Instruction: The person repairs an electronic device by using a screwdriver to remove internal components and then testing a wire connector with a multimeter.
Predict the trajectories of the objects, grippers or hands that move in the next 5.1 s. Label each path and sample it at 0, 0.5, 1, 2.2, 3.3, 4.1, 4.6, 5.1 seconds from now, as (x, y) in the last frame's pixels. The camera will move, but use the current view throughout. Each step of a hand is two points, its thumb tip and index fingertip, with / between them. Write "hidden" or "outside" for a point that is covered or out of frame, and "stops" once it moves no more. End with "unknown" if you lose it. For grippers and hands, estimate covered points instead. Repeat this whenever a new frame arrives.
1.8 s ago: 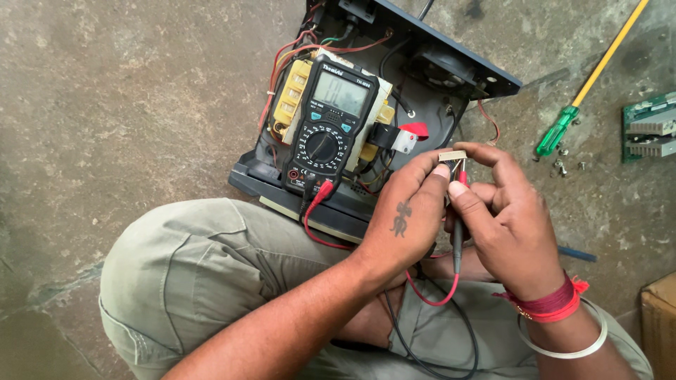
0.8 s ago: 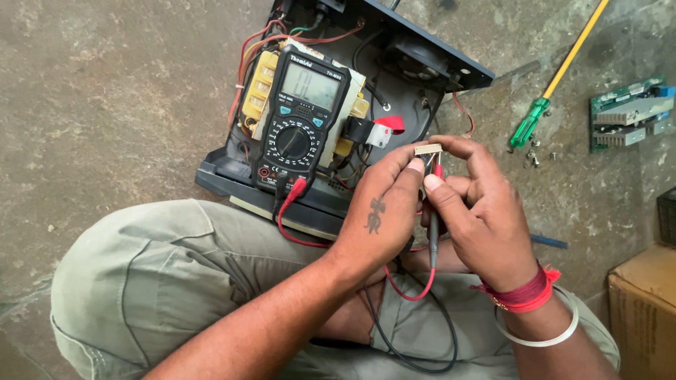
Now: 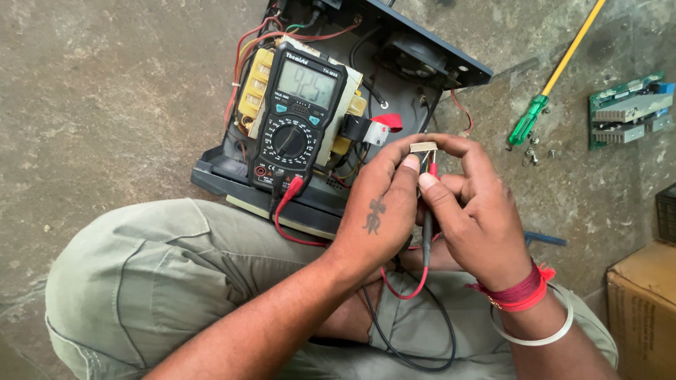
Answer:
red multimeter probe: (429, 211) (430, 210) (428, 211) (434, 209) (435, 210) (456, 206) (462, 206) (486, 187)
wide white connector with multicolored wires: (424, 147) (424, 146) (421, 146) (428, 145) (425, 144) (427, 142) (430, 143) (445, 156)
left hand: (411, 157)/(431, 140) (412, 158)/(433, 141) (410, 158)/(431, 141) (412, 160)/(428, 136) (410, 159)/(429, 138) (409, 157)/(422, 133) (413, 159)/(425, 135) (441, 173)/(445, 152)
right hand: (426, 181)/(432, 143) (427, 179)/(432, 142) (424, 179)/(429, 143) (429, 178)/(432, 141) (428, 180)/(430, 141) (453, 179)/(449, 141) (449, 176)/(444, 163) (460, 164)/(451, 172)

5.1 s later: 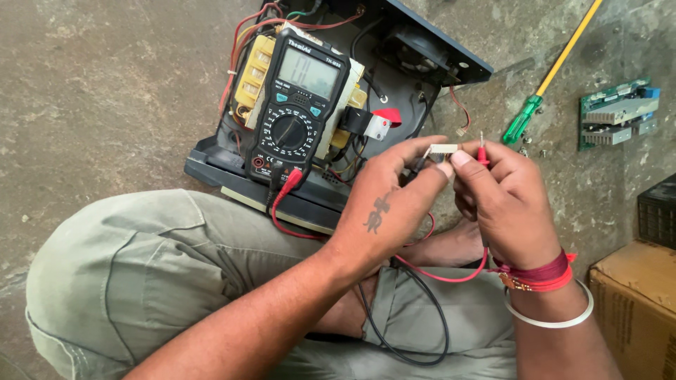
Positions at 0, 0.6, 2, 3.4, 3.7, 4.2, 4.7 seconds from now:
red multimeter probe: (484, 182) (477, 191) (506, 185) (480, 187) (475, 186) (507, 174) (514, 185)
black multimeter probe: (414, 171) (406, 161) (399, 168) (396, 187) (395, 187) (394, 142) (382, 144)
left hand: (441, 165)/(445, 145) (435, 156)/(442, 156) (441, 154)/(438, 146) (426, 142)/(430, 171) (427, 141)/(430, 171) (428, 142)/(434, 158) (416, 144)/(427, 159)
right hand: (458, 158)/(448, 166) (453, 163)/(441, 172) (470, 171)/(460, 165) (434, 177)/(438, 169) (433, 175)/(438, 167) (492, 186)/(498, 130) (521, 195)/(550, 161)

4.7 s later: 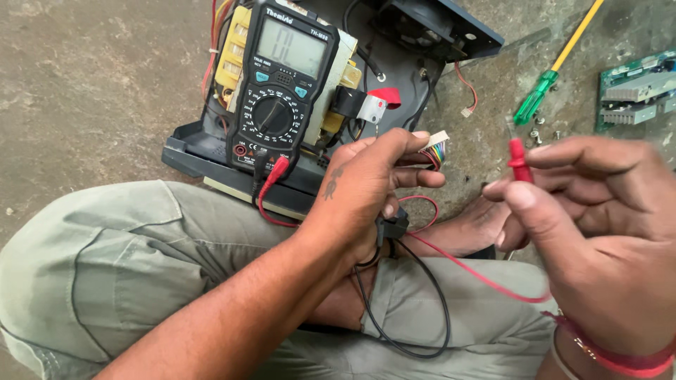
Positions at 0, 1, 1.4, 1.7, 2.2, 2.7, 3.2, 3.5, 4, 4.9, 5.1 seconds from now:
red multimeter probe: (521, 177) (517, 183) (505, 182) (495, 184) (470, 191) (466, 191) (544, 179) (521, 149) (546, 120) (436, 129) (417, 133)
black multimeter probe: (378, 134) (381, 134) (382, 134) hidden hidden hidden (392, 160) (435, 203) hidden hidden hidden
wide white connector with multicolored wires: (437, 138) (442, 137) (443, 135) (439, 132) (430, 122) (426, 119) (448, 123) (438, 109) (420, 86) stops
left hand: (414, 134)/(428, 150) (416, 133)/(430, 151) (417, 132)/(432, 151) (412, 132)/(431, 146) (407, 126)/(424, 140) (403, 120)/(427, 136) (439, 158)/(444, 139) (446, 208)/(462, 162) (414, 199)/(434, 120) (370, 142)/(379, 109) (363, 140)/(374, 114)
right hand: (528, 188)/(561, 150) (476, 171)/(474, 146) (464, 171)/(465, 148) (457, 174)/(460, 145) (437, 181)/(444, 140) (433, 183)/(443, 138) (493, 154)/(502, 119) (481, 143)/(495, 100) (514, 109)/(514, 82) (423, 128)/(418, 110) (404, 132)/(403, 108)

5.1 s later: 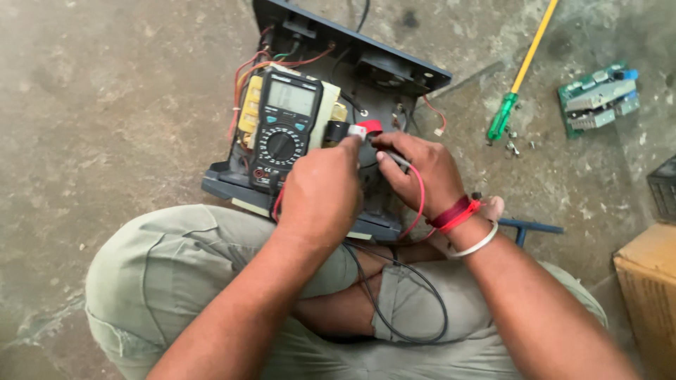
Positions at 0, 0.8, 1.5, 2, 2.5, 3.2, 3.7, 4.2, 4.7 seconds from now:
red multimeter probe: (392, 155) (384, 161) stops
left hand: (347, 164)/(354, 144) (354, 167)/(350, 161) stops
right hand: (381, 156)/(378, 138) (373, 161)/(370, 141) stops

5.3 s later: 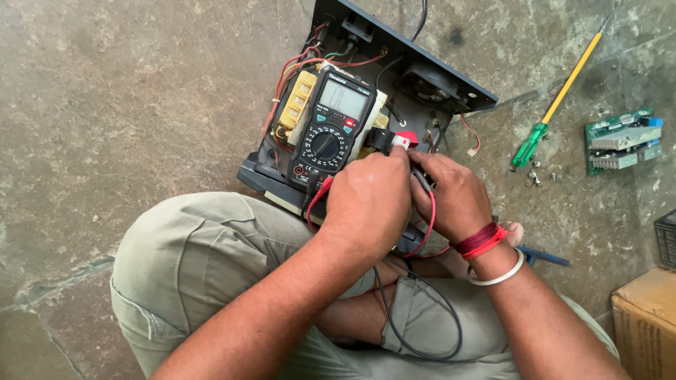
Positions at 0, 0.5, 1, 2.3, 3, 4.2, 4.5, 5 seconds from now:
red multimeter probe: (419, 177) (419, 179) (419, 178) (437, 171) (473, 184) (623, 189) (575, 166) (492, 164)
black multimeter probe: hidden hidden hidden (392, 172) (421, 149) (396, 106) (403, 129) (414, 170)
small white connector with red wire: hidden hidden hidden hidden hidden (611, 148) (560, 136) (461, 164)
left hand: (392, 181)/(390, 167) (393, 183)/(390, 167) (393, 184)/(390, 166) (392, 183)/(395, 171) (433, 160)/(416, 187) (400, 108)/(420, 93) (432, 148)/(450, 123) (446, 165)/(462, 143)
right hand: (409, 175)/(410, 152) (408, 177)/(410, 153) (409, 176)/(409, 152) (422, 174)/(419, 161) (452, 182)/(460, 192) (607, 152)/(603, 138) (557, 145)/(557, 129) (468, 171)/(462, 154)

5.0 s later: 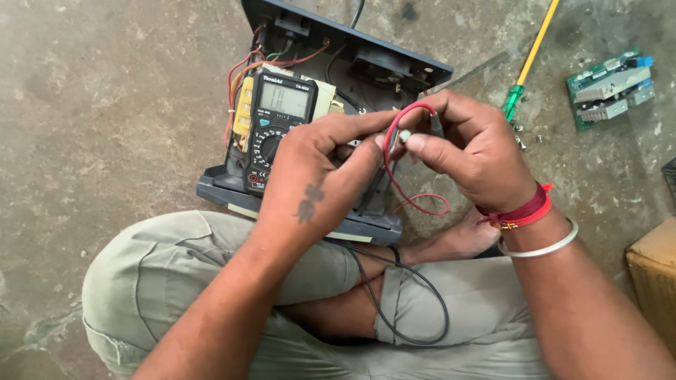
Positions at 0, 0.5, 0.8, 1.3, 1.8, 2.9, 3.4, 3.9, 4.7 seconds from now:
red multimeter probe: (437, 129) (446, 124) (450, 127) (446, 131) (454, 123) (453, 125) (435, 137) (438, 146) (450, 142)
black multimeter probe: (346, 151) (349, 151) (351, 147) (343, 140) (383, 132) (385, 132) (352, 130) (355, 120) (360, 125)
small white connector with red wire: (406, 135) (417, 130) (417, 127) (409, 122) (424, 114) (415, 125) (394, 134) (390, 131) (406, 132)
left hand: (376, 140)/(392, 113) (395, 147)/(397, 127) (391, 139)/(394, 125) (381, 125)/(396, 112) (375, 133)/(382, 129) (387, 138)/(399, 134) (382, 128)/(383, 147) (379, 123)/(382, 144) (392, 129)/(398, 133)
right hand: (413, 141)/(406, 124) (429, 133)/(413, 118) (431, 132)/(416, 120) (426, 126)/(412, 114) (429, 126)/(424, 100) (417, 138)/(413, 112) (408, 151)/(397, 105) (402, 149)/(406, 125) (418, 146)/(414, 137)

